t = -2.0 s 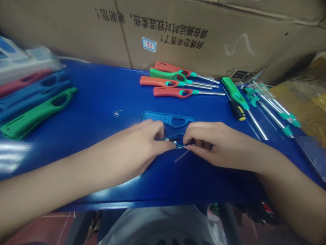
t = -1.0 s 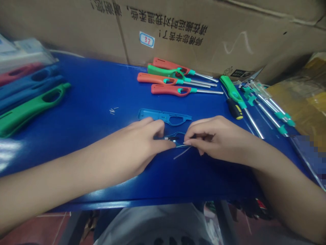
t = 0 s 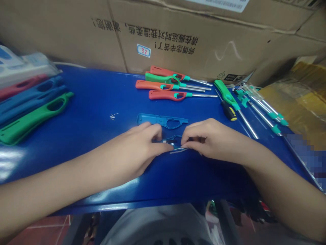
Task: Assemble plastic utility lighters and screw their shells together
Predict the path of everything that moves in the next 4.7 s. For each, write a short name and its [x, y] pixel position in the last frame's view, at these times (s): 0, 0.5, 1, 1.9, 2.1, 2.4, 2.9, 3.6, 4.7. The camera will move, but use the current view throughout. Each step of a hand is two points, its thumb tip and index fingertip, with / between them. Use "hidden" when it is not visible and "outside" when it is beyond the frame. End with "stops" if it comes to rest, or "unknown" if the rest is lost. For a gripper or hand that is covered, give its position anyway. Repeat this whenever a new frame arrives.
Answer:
blue lighter base shell half: [168, 142] [169, 142] [172, 136] [165, 140] [165, 140] [165, 140] [165, 140] [164, 139] [164, 142]
metal nozzle tube with green tip and wires: [193, 142] [195, 144] [219, 141] stops
small green plastic trigger: hidden hidden hidden [202, 116] [201, 115] [202, 115] [203, 118] [189, 122] [172, 137]
left hand: [154, 151]/[174, 151] [158, 150]/[176, 151] [156, 146]/[173, 145] [158, 145]/[171, 132] [160, 144]/[170, 133] [160, 144]/[170, 134] [159, 145]/[169, 135] [158, 146]/[168, 134] [161, 146]/[169, 138]
right hand: [188, 143]/[186, 151] [187, 144]/[187, 153] [254, 93]/[251, 94] [202, 114]/[202, 112] [200, 115]/[209, 114] [201, 109]/[208, 116] [202, 107]/[204, 114] [196, 125]/[197, 126] [181, 138]/[185, 142]

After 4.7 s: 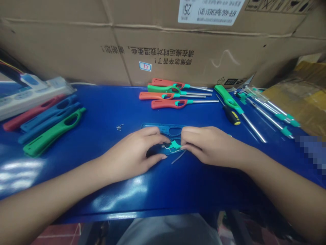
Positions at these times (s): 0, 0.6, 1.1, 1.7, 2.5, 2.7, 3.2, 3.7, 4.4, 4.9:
left hand: [164, 154]/[172, 146] [164, 153]/[169, 143] [164, 153]/[172, 140] [163, 154]/[174, 140] [164, 155]/[170, 147] [163, 155]/[171, 146] [166, 156]/[175, 143] [165, 156]/[176, 148] [164, 155]/[172, 145] [168, 150]/[177, 133]
right hand: [183, 146]/[188, 149] [184, 145]/[186, 150] [185, 146]/[183, 151] [183, 147]/[183, 151] [186, 148]/[184, 154] [185, 149]/[184, 154] [185, 151]/[188, 158] [213, 105]/[209, 106] [252, 97]/[259, 94] [235, 78]/[237, 78]

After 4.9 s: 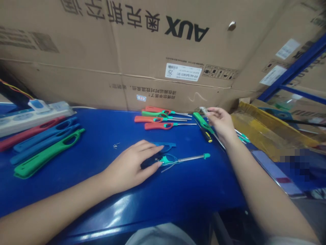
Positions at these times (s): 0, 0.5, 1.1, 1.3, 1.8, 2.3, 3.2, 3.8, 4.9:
metal nozzle tube with green tip and wires: [193, 158] [193, 158] [193, 158] [193, 158] [202, 152] stops
clear lighter gas tank: [205, 112] [142, 140] [150, 149] [150, 154] [150, 157] stops
left hand: [160, 162]/[166, 148] [156, 142]/[156, 146] [150, 148]/[156, 154] [155, 155]/[159, 154] [158, 160]/[159, 157] [157, 158]/[159, 156] [158, 160]/[161, 157] [158, 162]/[162, 157] [157, 159]/[164, 154]
right hand: [203, 111]/[205, 110] [163, 156]/[162, 154] [164, 162]/[166, 163] [161, 161]/[165, 162] [163, 159]/[159, 160] [162, 157]/[163, 159] [164, 158]/[159, 161] [164, 157]/[163, 165] [162, 155]/[163, 158]

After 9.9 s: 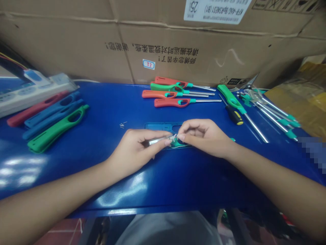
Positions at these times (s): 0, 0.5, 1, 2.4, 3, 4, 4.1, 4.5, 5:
blue lighter base shell half: [171, 146] [171, 146] [171, 146] [167, 146] [165, 147] [165, 147] [165, 147] [165, 147] [169, 145]
metal nozzle tube with green tip and wires: [232, 140] [231, 140] [230, 139] [229, 138] [218, 139] [217, 137] [217, 137] [218, 138] [192, 143]
left hand: [171, 142]/[173, 139] [171, 143]/[174, 138] [172, 142]/[175, 140] [160, 146]/[163, 145] [159, 147]/[160, 148] [159, 146]/[163, 145] [158, 146]/[162, 146] [159, 145]/[162, 145] [160, 151]/[172, 146]
right hand: [176, 138]/[180, 139] [175, 139]/[177, 140] [174, 138]/[176, 141] [178, 133]/[178, 138] [175, 155]/[165, 140] [176, 156]/[166, 141] [176, 157]/[167, 141] [176, 157]/[167, 141] [186, 146]/[186, 146]

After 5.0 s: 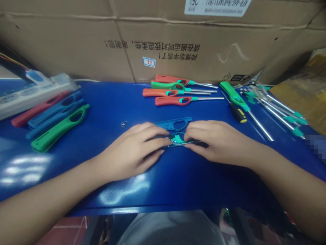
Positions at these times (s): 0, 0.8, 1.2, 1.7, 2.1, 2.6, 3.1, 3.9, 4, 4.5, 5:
blue lighter cover shell half: [168, 125] [168, 125] [168, 125] [168, 126] [170, 120] [172, 133] [170, 141] [170, 140] [170, 140] [169, 133] [171, 126]
blue lighter base shell half: [170, 144] [172, 143] [172, 142] [171, 143] [169, 145] [169, 145] [169, 148] [169, 144] [169, 143] [169, 138] [170, 130]
metal nozzle tube with green tip and wires: [194, 142] [196, 141] [202, 141] [201, 142] [201, 142] [218, 140] [237, 137] [239, 139] [239, 139] [238, 128] hidden
left hand: [161, 150]/[173, 144] [161, 151]/[178, 146] [161, 149]/[178, 145] [161, 149]/[178, 146] [158, 139]/[173, 130] [159, 144]/[166, 129] [160, 150]/[164, 141] [161, 148]/[164, 140] [161, 147]/[163, 140] [164, 144]/[162, 136] [157, 134]/[157, 128]
right hand: [188, 144]/[188, 144] [188, 142]/[188, 145] [195, 142]/[193, 145] [194, 127]/[180, 126] [191, 126]/[189, 127] [184, 136]/[178, 122] [180, 149]/[175, 136] [181, 146]/[178, 139] [180, 146]/[178, 142] [183, 136]/[182, 133] [189, 132]/[191, 128]

